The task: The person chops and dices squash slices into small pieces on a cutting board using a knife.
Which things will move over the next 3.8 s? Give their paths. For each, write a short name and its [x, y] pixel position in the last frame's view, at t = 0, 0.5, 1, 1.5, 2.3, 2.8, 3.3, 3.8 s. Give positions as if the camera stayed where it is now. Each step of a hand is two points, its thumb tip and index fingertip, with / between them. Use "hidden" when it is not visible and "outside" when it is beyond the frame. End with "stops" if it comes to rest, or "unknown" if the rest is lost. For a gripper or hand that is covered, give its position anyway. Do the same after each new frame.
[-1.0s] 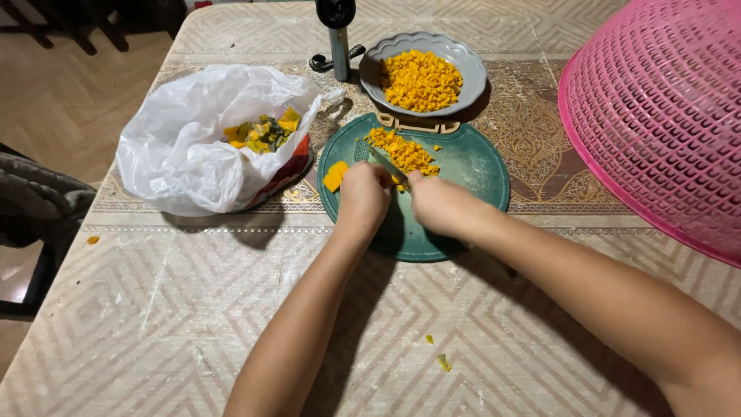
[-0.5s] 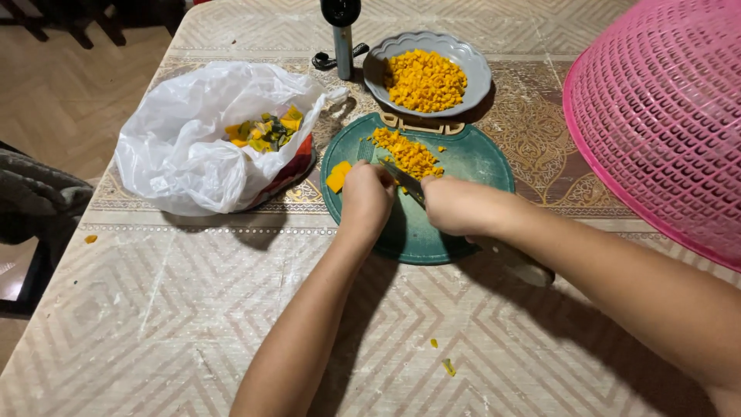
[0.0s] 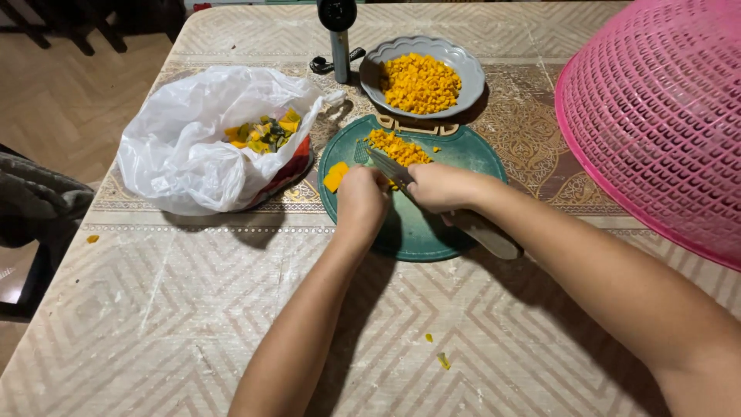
large kitchen knife: [405, 181] [401, 181] [393, 182] [394, 187] [423, 195] stops
orange squash slice: [335, 176] [335, 176] [335, 176] [335, 176] [347, 173] [371, 184] [389, 196] [389, 196]
left hand: [380, 187]/[381, 185] [387, 190]/[382, 187] [377, 190]/[382, 187] [380, 187]/[381, 184] [355, 186]/[345, 174] [369, 187]/[356, 164] [387, 181]/[379, 176] [355, 179]/[353, 168]
right hand: [411, 187]/[415, 192] [411, 192]/[416, 191] [406, 197]/[404, 187] [412, 206]/[410, 193] [434, 205]/[437, 206] [438, 204]/[445, 207] [436, 209]/[442, 211] [435, 209]/[444, 211]

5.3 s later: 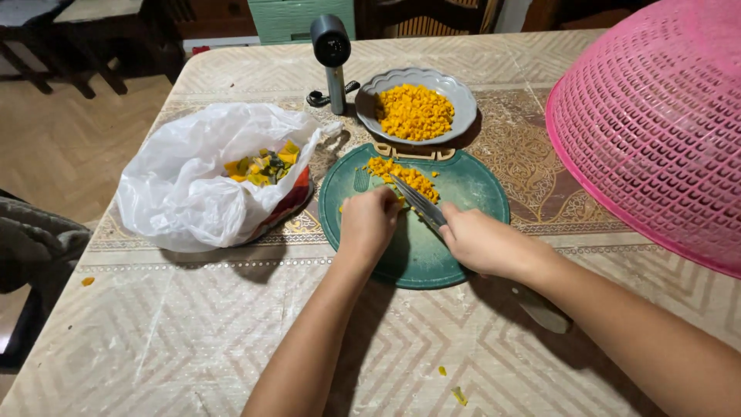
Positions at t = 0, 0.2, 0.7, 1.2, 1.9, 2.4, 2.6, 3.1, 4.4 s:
large kitchen knife: [434, 217] [436, 221] [410, 212] [426, 217] [418, 210] [414, 215] [409, 209] [417, 222] [417, 233]
orange squash slice: [399, 203] [398, 204] [397, 206] [396, 207] [394, 208] [393, 210] [393, 211] [392, 213] [386, 212]
left hand: [396, 202]/[394, 204] [396, 202]/[394, 205] [390, 203]/[394, 204] [391, 201]/[391, 203] [386, 205]/[389, 207] [390, 208]/[393, 210] [388, 213]/[394, 213] [386, 205]/[386, 208] [377, 215]/[381, 215]
right hand: [442, 228]/[450, 227] [441, 230]/[452, 231] [421, 221]/[424, 222] [433, 228]/[442, 223] [427, 222]/[436, 220] [430, 230]/[435, 227] [419, 221]/[420, 216] [430, 233]/[437, 228] [433, 244]/[437, 237]

